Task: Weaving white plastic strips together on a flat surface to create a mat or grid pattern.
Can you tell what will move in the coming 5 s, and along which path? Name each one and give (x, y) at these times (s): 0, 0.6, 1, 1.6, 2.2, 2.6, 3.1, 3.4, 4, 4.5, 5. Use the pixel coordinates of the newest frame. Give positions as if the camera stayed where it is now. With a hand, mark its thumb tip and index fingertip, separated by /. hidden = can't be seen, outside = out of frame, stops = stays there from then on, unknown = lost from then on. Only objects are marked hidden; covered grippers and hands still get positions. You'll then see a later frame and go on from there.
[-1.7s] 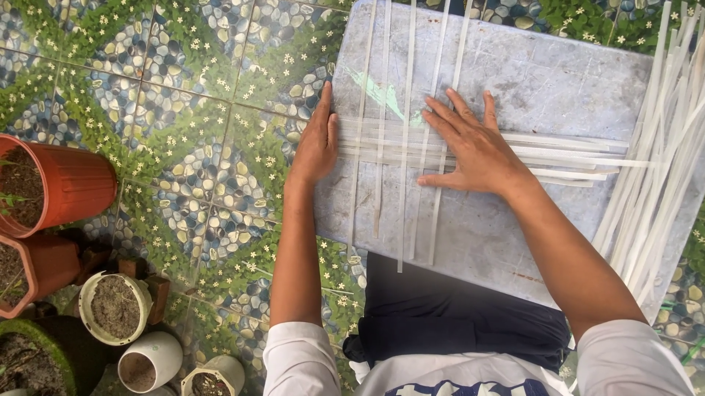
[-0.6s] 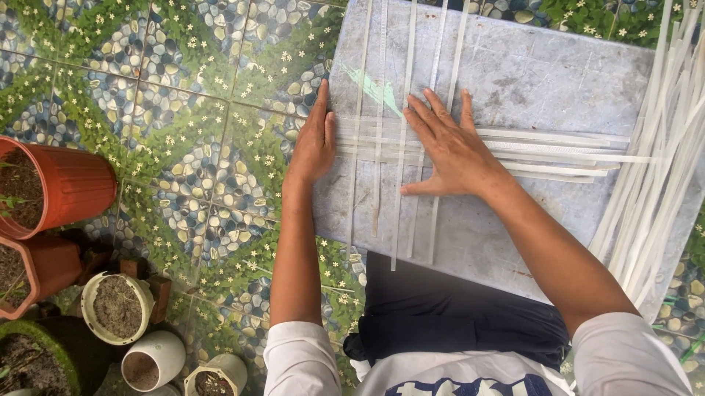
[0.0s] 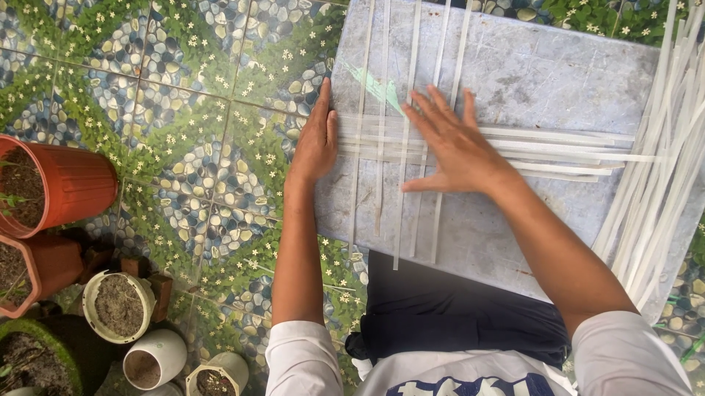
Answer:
white plastic strip: hidden hidden hidden hidden hidden hidden outside (648, 190) (500, 52) (588, 97) (622, 92)
left hand: (332, 112)/(327, 76) (333, 111)/(328, 77) (335, 111)/(329, 80) (335, 110)/(329, 79) (282, 134)/(259, 98) (282, 257)/(273, 233) (377, 263)/(383, 251) (383, 166)/(370, 128) (410, 109)/(389, 69) (413, 113)/(395, 71) (413, 115)/(394, 72)
right hand: (402, 189)/(406, 103) (417, 186)/(430, 96) (439, 185)/(450, 86) (497, 178)/(540, 79) (618, 230)/(649, 198) (658, 220)/(659, 212) outside unknown

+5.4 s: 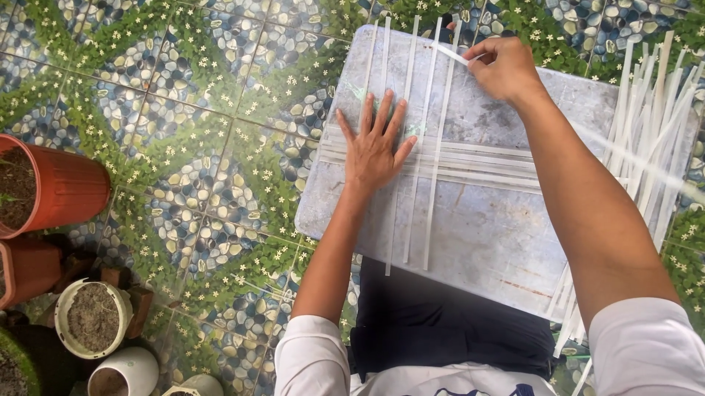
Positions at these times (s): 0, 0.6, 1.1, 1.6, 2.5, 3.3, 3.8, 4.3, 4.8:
white plastic strip: (578, 128) (541, 134) (536, 128) (530, 132) (530, 128) (527, 134) (522, 130) (515, 127) (514, 132)
left hand: (415, 138)/(401, 100) (415, 140)/(398, 100) (375, 133)/(362, 106) (382, 138)/(367, 105) (375, 139)/(369, 107) (375, 138)/(368, 105) (376, 137)/(367, 105) (379, 138)/(362, 104) (382, 140)/(357, 107)
right hand: (476, 68)/(467, 62) (440, 111)/(439, 108) (441, 117)/(435, 109) (442, 123)/(440, 108) (449, 137)/(440, 128) (446, 132)/(446, 128) (435, 128)/(437, 125) (401, 129)/(397, 125) (398, 130)/(397, 131)

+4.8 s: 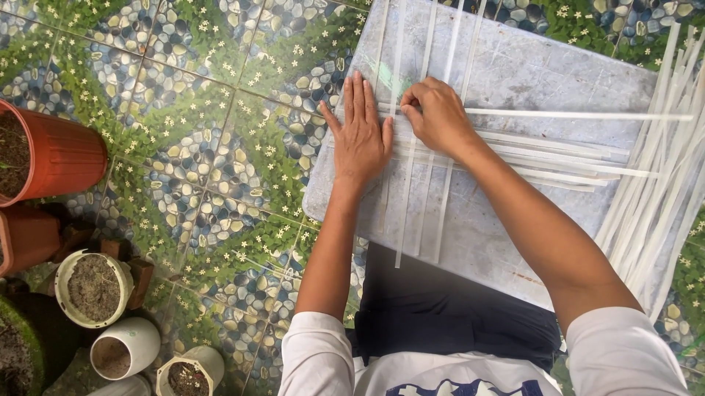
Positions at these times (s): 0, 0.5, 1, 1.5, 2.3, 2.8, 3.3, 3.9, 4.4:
white plastic strip: (533, 113) (524, 120) (522, 117) (519, 118) (514, 120) (500, 120) (489, 127) (484, 126) (479, 126)
left hand: (390, 119)/(364, 82) (390, 119)/(364, 82) (392, 115)/(366, 80) (393, 116)/(365, 81) (396, 116)/(362, 79) (398, 118)/(379, 79) (402, 121)/(371, 78) stops
right hand: (408, 108)/(407, 110) (404, 106)/(401, 105) (411, 107)/(412, 105) (410, 106)/(410, 107) (416, 107)/(414, 105) (415, 109)/(410, 105) (415, 117)/(401, 104) (405, 113)/(395, 97) (405, 113)/(396, 104)

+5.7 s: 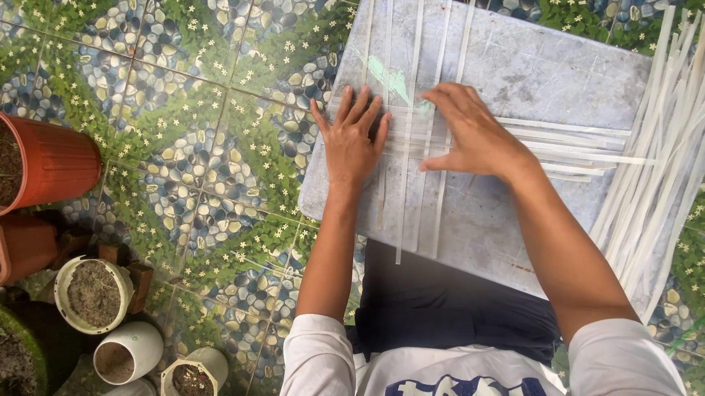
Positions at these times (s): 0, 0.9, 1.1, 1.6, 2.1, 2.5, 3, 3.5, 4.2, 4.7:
left hand: (388, 115)/(381, 99) (381, 113)/(381, 101) (380, 113)/(381, 101) (380, 113)/(381, 101) (379, 116)/(382, 104) (380, 116)/(382, 103) (379, 113)/(382, 101) (375, 116)/(381, 102) (330, 88)/(337, 72) (349, 102)/(341, 68)
right hand: (428, 169)/(428, 96) (442, 175)/(456, 106) (438, 174)/(453, 104) (429, 181)/(446, 104) (434, 186)/(450, 101) (422, 180)/(435, 104) (403, 178)/(413, 114) (397, 180)/(402, 106) (385, 180)/(387, 97) (378, 181)/(386, 95)

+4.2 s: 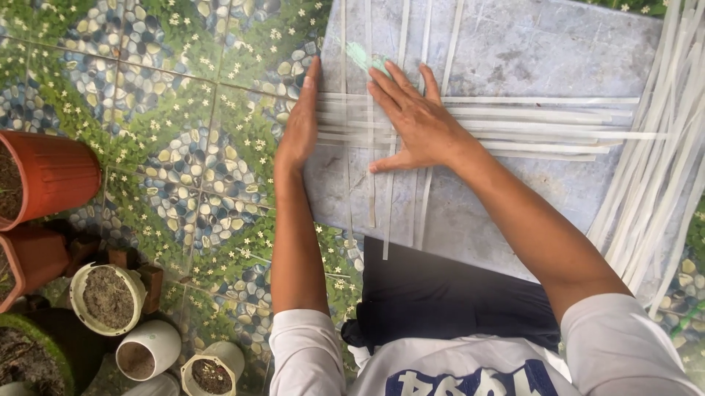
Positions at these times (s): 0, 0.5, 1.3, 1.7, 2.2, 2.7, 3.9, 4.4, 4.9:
left hand: (307, 81)/(316, 61) (332, 93)/(320, 57) stops
right hand: (377, 172)/(372, 84) (369, 174)/(370, 82) (348, 177)/(346, 85) (343, 175)/(345, 85) (335, 171)/(337, 79) (360, 163)/(367, 70) (408, 159)/(420, 66) (410, 164)/(420, 65) (431, 165)/(451, 67)

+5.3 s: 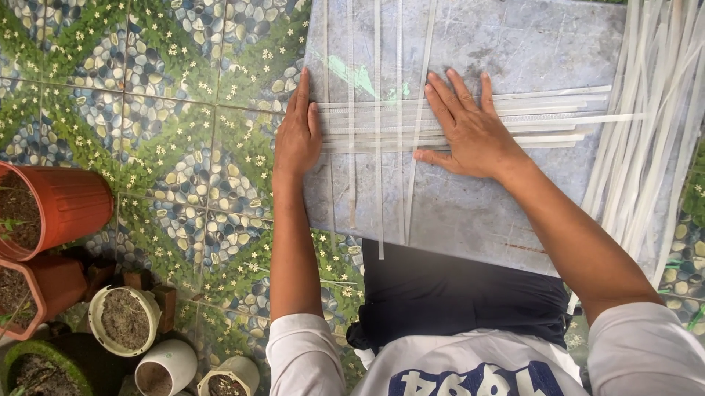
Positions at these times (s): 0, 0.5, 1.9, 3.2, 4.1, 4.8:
white plastic strip: hidden hidden hidden hidden (614, 151) (631, 167)
left hand: (313, 105)/(305, 72) (312, 106)/(305, 75) (310, 103)/(303, 72) (333, 286)/(334, 290) (324, 264)/(321, 260) (331, 278)/(326, 269)
right hand: (416, 154)/(431, 86) (411, 168)/(428, 81) (455, 163)/(486, 63) (589, 193)/(595, 177) (599, 182)/(615, 174) (618, 192)/(620, 193)

